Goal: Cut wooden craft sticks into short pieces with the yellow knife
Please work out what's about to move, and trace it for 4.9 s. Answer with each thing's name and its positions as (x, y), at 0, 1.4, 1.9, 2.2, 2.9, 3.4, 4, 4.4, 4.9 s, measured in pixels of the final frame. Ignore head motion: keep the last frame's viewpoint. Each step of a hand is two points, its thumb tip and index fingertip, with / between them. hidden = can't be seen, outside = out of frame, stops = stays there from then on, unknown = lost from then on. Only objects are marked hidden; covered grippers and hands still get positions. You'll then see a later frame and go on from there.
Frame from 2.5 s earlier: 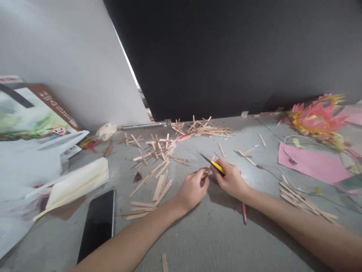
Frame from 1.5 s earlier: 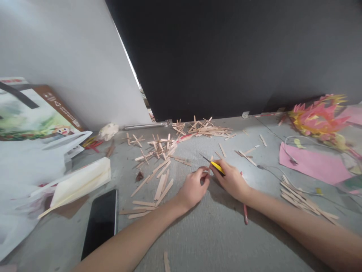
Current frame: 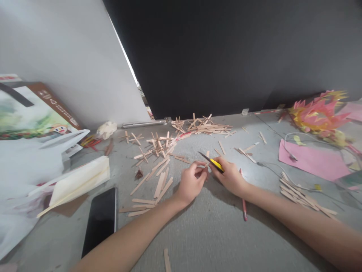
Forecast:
wooden craft stick: (207, 160) (195, 155) (195, 157) (195, 156) (196, 157) (194, 156) (196, 157) stops
left hand: (207, 169)/(206, 167) (200, 163)/(196, 159) (198, 165)/(196, 158) (198, 164)/(196, 158) (200, 163)/(197, 159) (199, 162)/(195, 159) (200, 163)/(197, 159) stops

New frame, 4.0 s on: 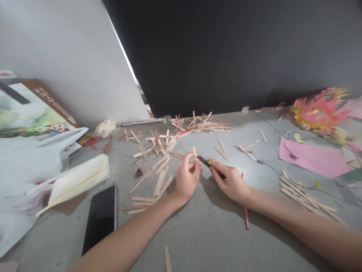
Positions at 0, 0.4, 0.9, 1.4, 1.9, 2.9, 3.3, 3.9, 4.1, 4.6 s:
yellow utility knife: (214, 167) (214, 166) (214, 165) (214, 162) (217, 158) (224, 158) (225, 155) (223, 155) (223, 156) (219, 162)
wooden craft stick: (196, 155) (197, 155) (198, 155) (198, 154) (198, 152) (205, 166) (211, 166) (210, 165) (211, 162) (213, 169)
left hand: (200, 161)/(197, 157) (201, 162)/(198, 156) (200, 161)/(199, 155) (196, 162)/(199, 152) (192, 161)/(197, 155) (209, 169)/(210, 169) (211, 167)/(213, 167) (213, 168)/(211, 168) (211, 167)/(211, 175) (214, 172)/(211, 182)
right hand: (212, 170)/(206, 164) (212, 170)/(206, 164) (213, 168)/(207, 163) (212, 163)/(216, 172) (215, 158)/(214, 165) (215, 163)/(214, 162) (216, 159)/(218, 163) (215, 159)/(219, 163) (216, 160)/(213, 157) (213, 171)/(210, 171)

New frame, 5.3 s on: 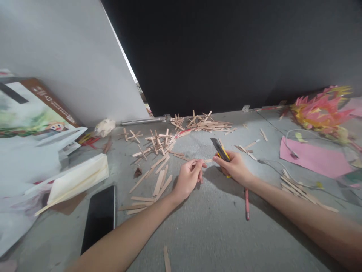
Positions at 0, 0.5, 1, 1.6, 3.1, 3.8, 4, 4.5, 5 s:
yellow utility knife: (223, 154) (218, 158) (215, 162) (211, 164) (210, 165) stops
wooden craft stick: (206, 162) (201, 158) (194, 158) stops
left hand: (204, 159)/(206, 169) (209, 163)/(204, 167) (201, 159)/(202, 162) (201, 161)/(197, 156) stops
right hand: (213, 157)/(217, 161) (210, 163)/(217, 170) (214, 165)/(210, 154) (216, 168)/(204, 159) (215, 171)/(202, 161) (211, 169)/(202, 167) (211, 168)/(202, 163) (209, 168)/(202, 160) (212, 172)/(202, 162)

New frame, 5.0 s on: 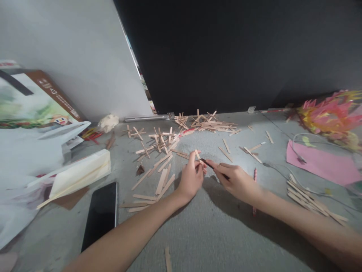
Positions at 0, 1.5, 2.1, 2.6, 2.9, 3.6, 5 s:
yellow utility knife: (215, 168) (216, 171) (217, 172) (217, 172) (217, 172) (216, 171) (217, 180)
wooden craft stick: (199, 156) (197, 156) (195, 157) (196, 157) (197, 158) (197, 157) (208, 161)
left hand: (204, 162)/(203, 155) (205, 162)/(201, 157) (205, 161)/(196, 159) (205, 161)/(197, 159) (204, 162)/(199, 159) (205, 163)/(200, 160) (222, 182)/(213, 160)
right hand: (216, 172)/(206, 162) (219, 179)/(204, 163) (217, 180)/(204, 166) (218, 178)/(204, 166) (219, 179)/(205, 165) (222, 179)/(204, 167) (225, 176)/(207, 164)

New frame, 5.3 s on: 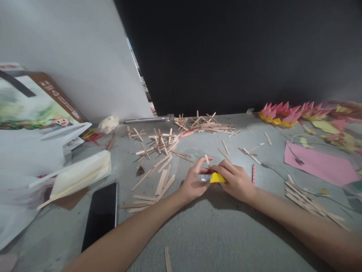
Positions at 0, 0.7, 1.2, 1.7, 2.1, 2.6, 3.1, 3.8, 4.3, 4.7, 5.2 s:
yellow utility knife: (217, 178) (214, 173) (214, 174) (213, 174) (215, 177) (214, 173) (214, 173) (216, 175) (225, 160) (220, 162) (218, 165)
wooden craft stick: (208, 162) (210, 163) (210, 163) (208, 161) (207, 162) (208, 161) (208, 162) (202, 159) (198, 156) (197, 155) (192, 153)
left hand: (220, 184)/(213, 161) (217, 179)/(217, 165) (217, 181)/(216, 166) (221, 179)/(214, 163) (220, 185)/(212, 162) (217, 178)/(215, 164) (215, 179)/(215, 165) (209, 170)/(204, 156) (207, 160)/(197, 160) (205, 161)/(198, 160) (201, 159)/(193, 158)
right hand: (219, 175)/(208, 167) (218, 173)/(212, 169) (217, 175)/(212, 170) (215, 174)/(211, 170) (218, 174)/(207, 166) (217, 173)/(210, 168) (216, 176)/(211, 170) (211, 174)/(208, 174) (217, 159)/(223, 168) (213, 164)/(215, 163) (220, 166)/(214, 164)

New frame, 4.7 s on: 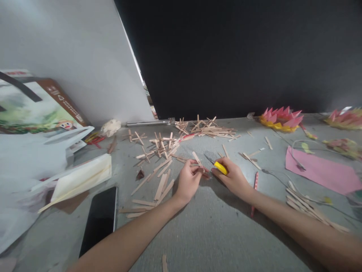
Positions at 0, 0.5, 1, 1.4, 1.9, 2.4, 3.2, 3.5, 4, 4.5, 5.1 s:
yellow utility knife: (220, 167) (217, 171) (217, 170) (216, 169) (214, 170) (214, 169) (214, 170) (214, 172) stops
left hand: (205, 166)/(198, 165) (201, 164)/(193, 163) (201, 164)/(194, 162) (202, 164)/(194, 162) (201, 166)/(197, 160) (201, 165)/(198, 160) (201, 165)/(198, 160) (201, 163)/(200, 156) (202, 164)/(201, 157) (201, 164)/(199, 159) (200, 164)/(199, 160)
right hand: (213, 169)/(215, 168) (219, 172)/(213, 169) (216, 172)/(211, 167) (216, 171)/(210, 166) (215, 173)/(208, 164) (216, 173)/(208, 165) (214, 173)/(206, 167) (215, 176)/(207, 167) (215, 176)/(206, 167) (213, 173)/(205, 175) (212, 174)/(207, 178)

